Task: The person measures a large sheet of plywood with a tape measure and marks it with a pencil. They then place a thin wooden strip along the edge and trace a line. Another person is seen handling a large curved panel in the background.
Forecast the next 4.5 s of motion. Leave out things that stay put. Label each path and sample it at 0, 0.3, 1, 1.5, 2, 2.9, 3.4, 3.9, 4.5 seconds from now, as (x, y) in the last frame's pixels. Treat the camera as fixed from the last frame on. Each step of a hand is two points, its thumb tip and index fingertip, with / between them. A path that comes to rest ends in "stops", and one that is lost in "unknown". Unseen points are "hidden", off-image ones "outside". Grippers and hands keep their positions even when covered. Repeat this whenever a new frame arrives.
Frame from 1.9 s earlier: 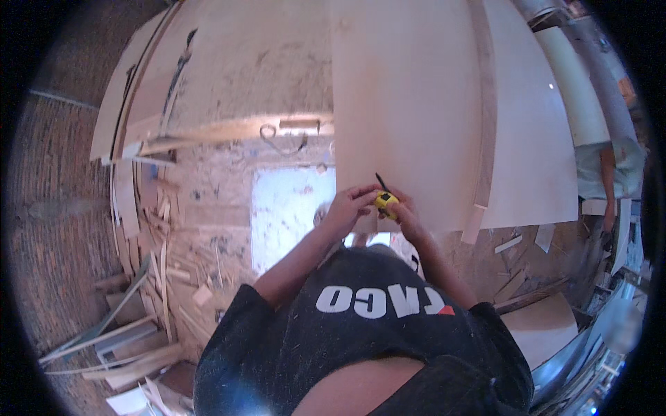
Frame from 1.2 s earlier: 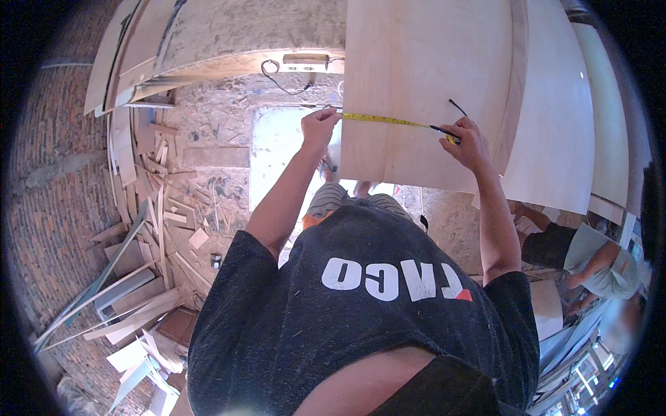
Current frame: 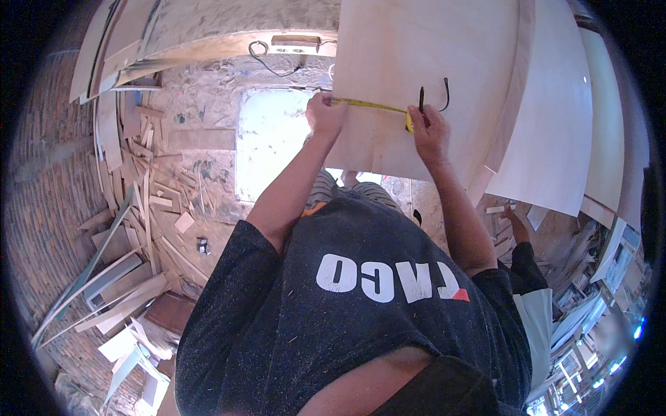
yellow tape measure: (411, 122) (403, 113) (355, 103) (387, 123) (354, 102) (352, 102) (360, 103) (376, 120) (456, 137)
black pencil: (421, 102) (377, 112) (383, 104) (382, 95) (384, 110) (377, 111) (393, 113) (378, 114) (468, 126)
left hand: (344, 104)/(333, 99) (345, 103)/(334, 99) (347, 104)/(336, 100) (347, 104)/(336, 100) (346, 103)/(335, 98) (346, 103)/(335, 98) (347, 103)/(335, 98) (343, 106)/(322, 92) (302, 112)/(290, 100)
right hand: (409, 111)/(413, 113) (367, 110)/(368, 111) (372, 108)/(367, 100) (378, 98)/(374, 91) (366, 107)/(368, 109) (364, 110)/(365, 106) (375, 109)/(377, 102) (361, 125)/(372, 101) (448, 124)/(467, 116)

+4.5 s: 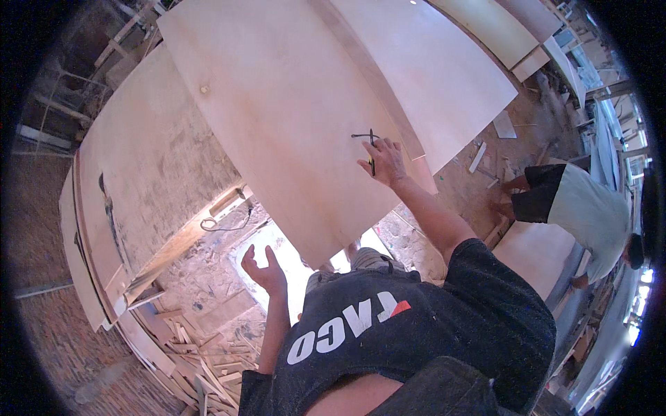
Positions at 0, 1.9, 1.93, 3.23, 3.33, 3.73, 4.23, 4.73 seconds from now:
yellow tape measure: (374, 164) (382, 151) stops
black pencil: (371, 149) (404, 125) (408, 123) (425, 151) (429, 157) (440, 190) (432, 171) (438, 169)
long thin wooden strips: (377, 83) (377, 83) (377, 83) (384, 95) (385, 98) (391, 111) (385, 109) (371, 95)
left hand: (266, 249)/(252, 248) (325, 286)/(335, 299) (326, 286)/(335, 299) (325, 286)/(334, 301) (324, 286)/(332, 301) (321, 285)/(327, 300) (310, 285)/(317, 301) (312, 289)/(320, 303)
right hand: (359, 163)/(363, 144) (388, 132)/(393, 116) (392, 128)/(399, 113) (405, 157)/(423, 144) (409, 163)/(428, 151) (422, 195)/(439, 181) (415, 191)/(431, 164) (425, 184)/(432, 164)

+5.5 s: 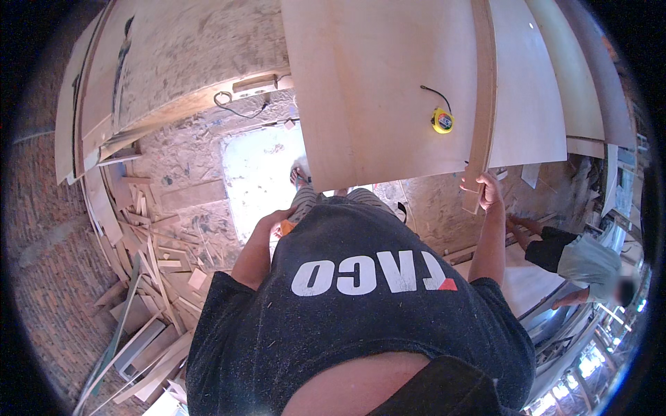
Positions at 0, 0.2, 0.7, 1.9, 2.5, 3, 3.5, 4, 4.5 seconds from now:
black pencil: (468, 163) (469, 168) (487, 177) (370, 261) (366, 293) (363, 310) (373, 282) (407, 190) (407, 282)
long thin wooden strips: (486, 88) (491, 96) (484, 99) (430, 132) (406, 172) (409, 186) (398, 141) (433, 100) (439, 92)
left hand: (300, 208)/(299, 225) (301, 208)/(300, 224) (301, 206)/(298, 222) (351, 66)/(348, 74) (409, 95)/(407, 110) (408, 132)/(407, 133) (392, 85)/(388, 83) (412, 113)/(409, 91) (433, 177)/(439, 166)
right hand: (477, 178)/(470, 167) (478, 177)/(471, 172) (468, 170)/(468, 169) (352, 261)/(362, 250) (334, 313)/(344, 297) (341, 314)/(351, 307) (353, 282)/(367, 268) (395, 186)/(406, 178) (400, 284)/(406, 280)

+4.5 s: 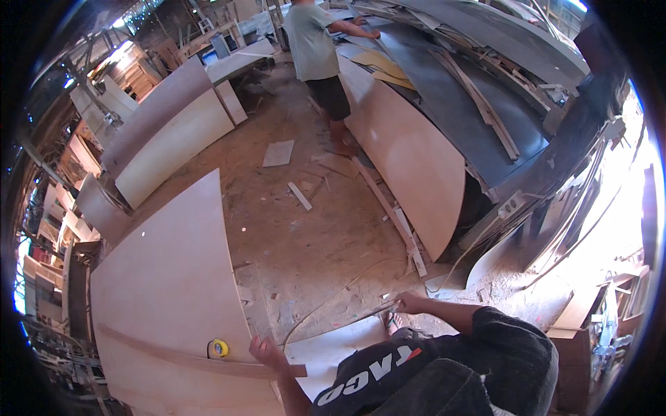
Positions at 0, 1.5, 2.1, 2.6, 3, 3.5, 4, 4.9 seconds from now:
left hand: (266, 337)/(256, 335) (316, 234)/(315, 241) (314, 196)/(313, 204) (303, 165)/(301, 174) (315, 166)/(313, 171) (322, 160)/(320, 165) (323, 161)/(320, 169) (327, 160)/(325, 169)
right hand: (395, 312)/(393, 302) (413, 232)/(416, 234) (400, 172)/(401, 173) (383, 198)/(385, 201) (394, 161)/(399, 164) (404, 181)/(406, 183) (404, 176)/(407, 178) (407, 178)/(410, 179)

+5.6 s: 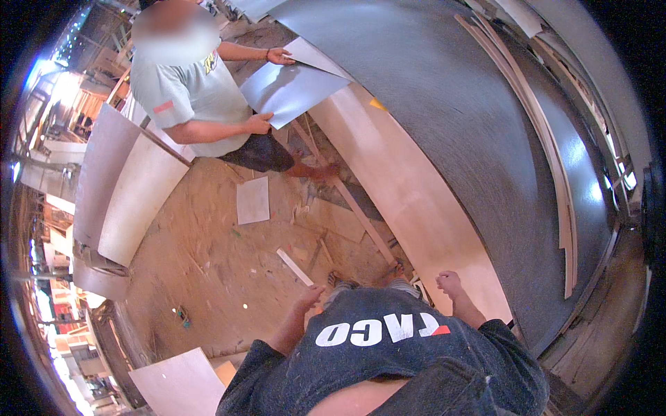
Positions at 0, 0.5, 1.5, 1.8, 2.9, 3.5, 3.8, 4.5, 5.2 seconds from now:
black pencil: hidden hidden (416, 288) (413, 281) (403, 288) (396, 285) (404, 284) (402, 288) hidden
left hand: (325, 286)/(322, 288) (328, 291)/(325, 294) (314, 295)/(315, 296) (310, 299)/(312, 299) (300, 308)/(304, 306) (285, 320)/(291, 318) (286, 321)/(292, 319) (283, 320)/(288, 319) (277, 320)/(283, 319)
right hand: (435, 279)/(438, 275) (437, 275)/(440, 272) (417, 287)/(421, 283) (409, 279)/(414, 276) (390, 291)/(388, 290) (390, 292)/(397, 295) (399, 292)/(401, 295) (396, 296)/(399, 295) (400, 290)/(400, 290)

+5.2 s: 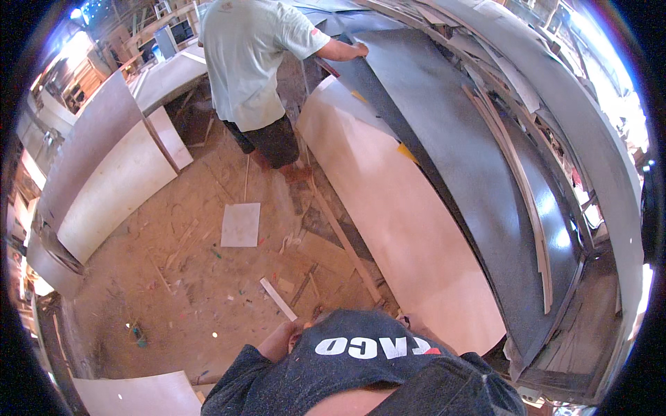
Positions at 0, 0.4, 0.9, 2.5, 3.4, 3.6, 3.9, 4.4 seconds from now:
left hand: (306, 337)/(312, 336) (304, 326)/(314, 330) (293, 330)/(298, 338) (326, 373)/(329, 372) (396, 410)/(398, 406) outside outside outside
right hand: (398, 317)/(396, 319) (397, 319)/(398, 316) (388, 317)/(391, 314) (383, 289)/(385, 286) (316, 360)/(315, 358) (319, 404)/(314, 402) outside outside

